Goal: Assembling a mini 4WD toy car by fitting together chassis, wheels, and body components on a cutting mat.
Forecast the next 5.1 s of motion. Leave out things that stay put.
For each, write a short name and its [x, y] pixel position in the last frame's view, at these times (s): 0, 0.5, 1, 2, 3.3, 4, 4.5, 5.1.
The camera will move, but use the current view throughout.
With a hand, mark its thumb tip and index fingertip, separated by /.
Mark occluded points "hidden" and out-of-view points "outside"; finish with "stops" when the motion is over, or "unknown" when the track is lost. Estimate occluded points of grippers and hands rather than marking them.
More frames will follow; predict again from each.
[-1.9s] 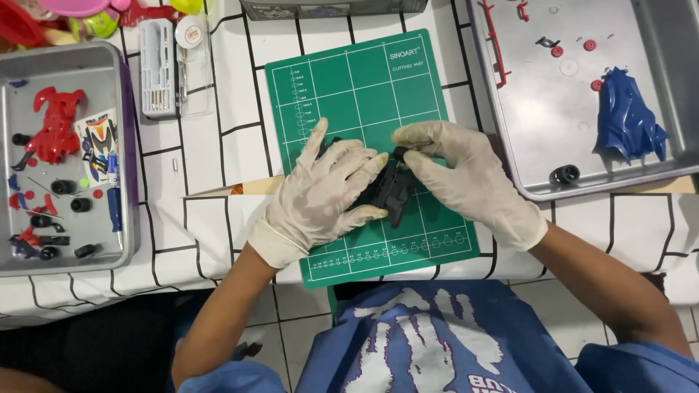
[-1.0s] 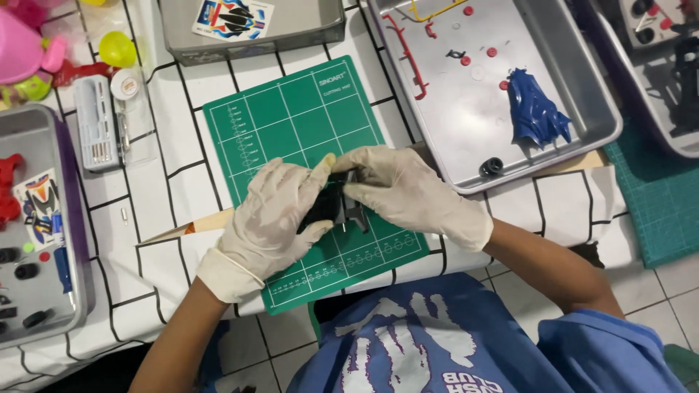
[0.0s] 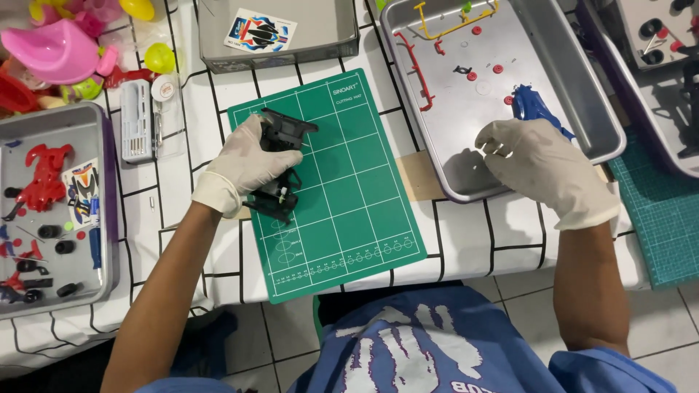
black toy car chassis: [280, 166] [292, 196] [303, 242] [330, 230] [337, 235] [334, 236] [340, 233] [308, 207]
black wheel: [488, 151] [390, 186] [338, 199] [354, 196] [359, 197] [358, 199] [359, 200] [310, 167]
black wheel: [306, 162] [269, 169] [271, 236] [298, 225] [303, 226] [302, 228] [306, 223] hidden
left hand: [299, 155]/[281, 136] [316, 182]/[299, 158] [277, 240]/[286, 235] [309, 224]/[317, 217] [322, 225]/[326, 222] [316, 227]/[319, 227] [322, 221]/[325, 224] [269, 214]/[287, 175]
right hand: [495, 157]/[479, 153] [384, 199]/[383, 170] [334, 216]/[337, 185] [350, 204]/[358, 187] [352, 206]/[362, 192] [344, 211]/[356, 191] [346, 213]/[354, 195] [306, 232]/[312, 153]

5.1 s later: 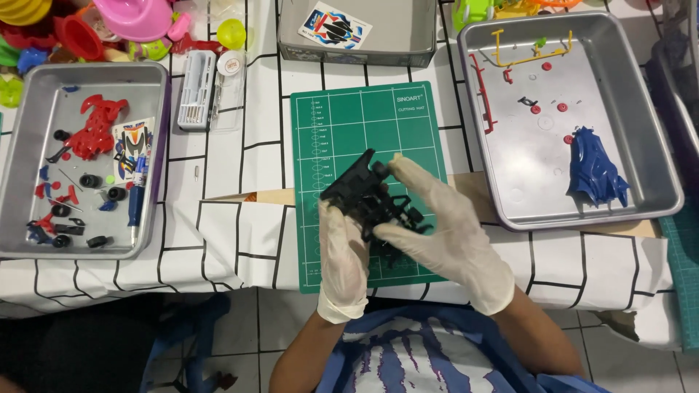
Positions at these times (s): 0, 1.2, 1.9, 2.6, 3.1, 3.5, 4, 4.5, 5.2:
black toy car chassis: [377, 210] [393, 202] [388, 200] [388, 200] [382, 204] [382, 204] [382, 204] [390, 200] [414, 199]
black wheel: [380, 170] [361, 178] [355, 180] [355, 180] [355, 180] [355, 180] [355, 180] hidden hidden
blue car body shell: [595, 168] [595, 168] [616, 156] [574, 145] [557, 145] [399, 196] [383, 204] [394, 199] [399, 203]
left hand: [333, 208]/[358, 174] [350, 213]/[341, 199] [357, 240]/[351, 162] [371, 230]/[382, 199] [371, 241]/[361, 163] [346, 237]/[330, 165] [351, 250]/[352, 180] [380, 228]/[385, 176] [408, 231]/[401, 159]
right hand: [367, 233]/[392, 157] [577, 172]/[593, 139] [600, 193]/[643, 132] [568, 186]/[594, 128] [559, 194]/[589, 124] [433, 224]/[400, 185] [416, 239]/[379, 187] [432, 207]/[458, 161] [401, 216]/[445, 159]

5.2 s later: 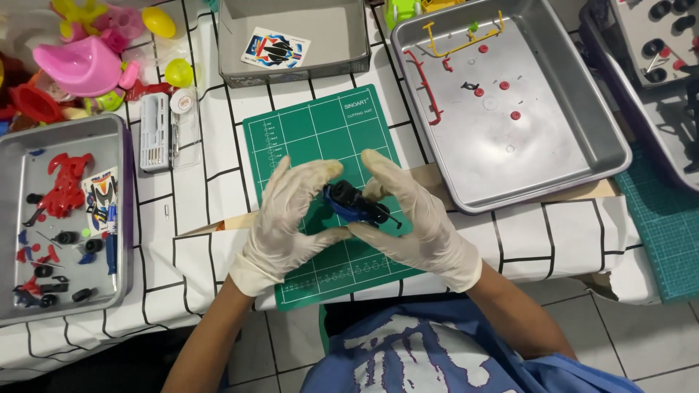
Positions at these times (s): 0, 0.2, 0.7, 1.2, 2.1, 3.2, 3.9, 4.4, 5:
black toy car chassis: [358, 204] [357, 208] [340, 213] [349, 238] [300, 181] [350, 202] [343, 208] [337, 236] [338, 260]
blue car body shell: [345, 210] [348, 218] [339, 229] [330, 264] [304, 197] [349, 226] [345, 227] [343, 258] [345, 264]
left hand: [362, 235]/[339, 168] [357, 227]/[349, 182] [349, 228]/[335, 193] [349, 246]/[338, 216] [308, 194]/[288, 168] [352, 213]/[338, 189] [360, 221]/[341, 194] [349, 223]/[340, 204] [349, 253]/[335, 225]
right hand: [347, 223]/[371, 163] [342, 224]/[360, 165] [328, 241]/[351, 160] [337, 256]/[345, 178] [497, 85]/[475, 90] [372, 210]/[368, 204] [360, 215]/[385, 191] [347, 247]/[351, 220] [355, 259]/[352, 247]

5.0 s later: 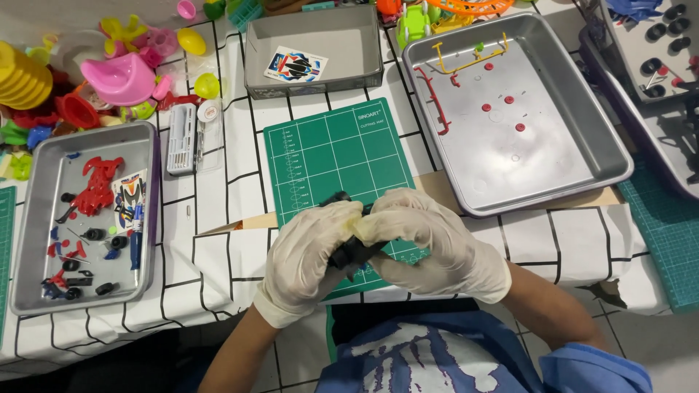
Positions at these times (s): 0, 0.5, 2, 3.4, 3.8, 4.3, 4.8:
black toy car chassis: [354, 247] [362, 240] [337, 200] [340, 209] stops
blue car body shell: [361, 249] [362, 254] [340, 183] [345, 208] stops
small red roller: [520, 127] [520, 127] hidden [386, 222] stops
left hand: [364, 242]/[352, 214] [374, 244]/[367, 225] [352, 196]/[316, 151] [371, 238]/[341, 181] [371, 240]/[341, 184] [360, 245]/[340, 190] [356, 246]/[342, 188]
right hand: [370, 247]/[369, 230] [377, 244]/[359, 222] [522, 127]/[514, 125] [387, 225]/[379, 211] [388, 225]/[380, 212] [384, 227]/[383, 214] [385, 230]/[388, 212]

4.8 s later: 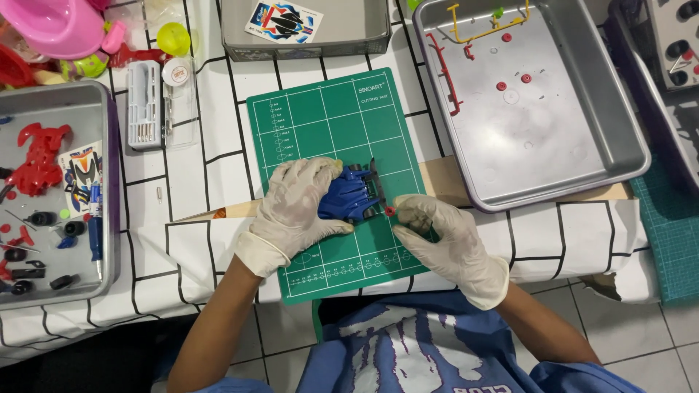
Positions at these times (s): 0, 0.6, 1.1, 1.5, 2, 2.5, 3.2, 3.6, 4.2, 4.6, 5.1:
small silver screw: [542, 71] [542, 71] hidden hidden hidden [371, 179] [369, 180] [366, 184] [362, 192] stops
left hand: [355, 239]/[340, 175] [353, 241]/[340, 158] [349, 244]/[333, 167] [345, 245]/[326, 167] [355, 243]/[334, 172] stops
right hand: [391, 227]/[396, 207] [573, 102]/[563, 77] [559, 101]/[552, 76] [548, 95]/[546, 75] [513, 92]/[500, 92] [400, 209]/[374, 180] [393, 213]/[367, 177] [393, 217]/[366, 180] [390, 218]/[363, 189] [390, 220]/[365, 190] [392, 214]/[366, 188]

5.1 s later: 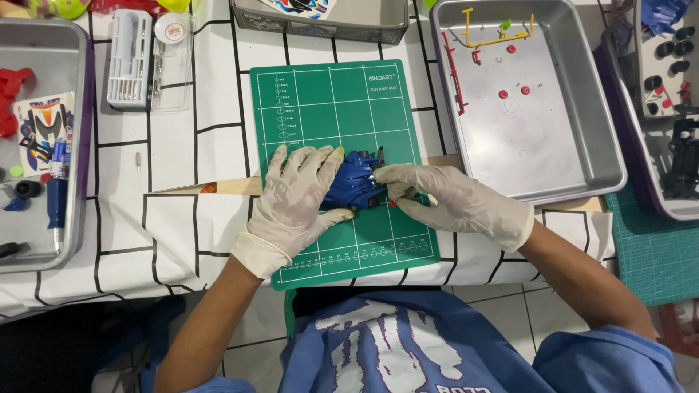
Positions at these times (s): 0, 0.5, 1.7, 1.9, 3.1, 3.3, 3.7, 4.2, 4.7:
right hand: [400, 202]/[377, 173] [400, 204]/[379, 181] [398, 204]/[381, 191] [400, 203]/[381, 188] [400, 204]/[382, 196] [391, 194]/[382, 185] [387, 191]/[383, 186] [401, 203]/[381, 196] [402, 204]/[391, 193]

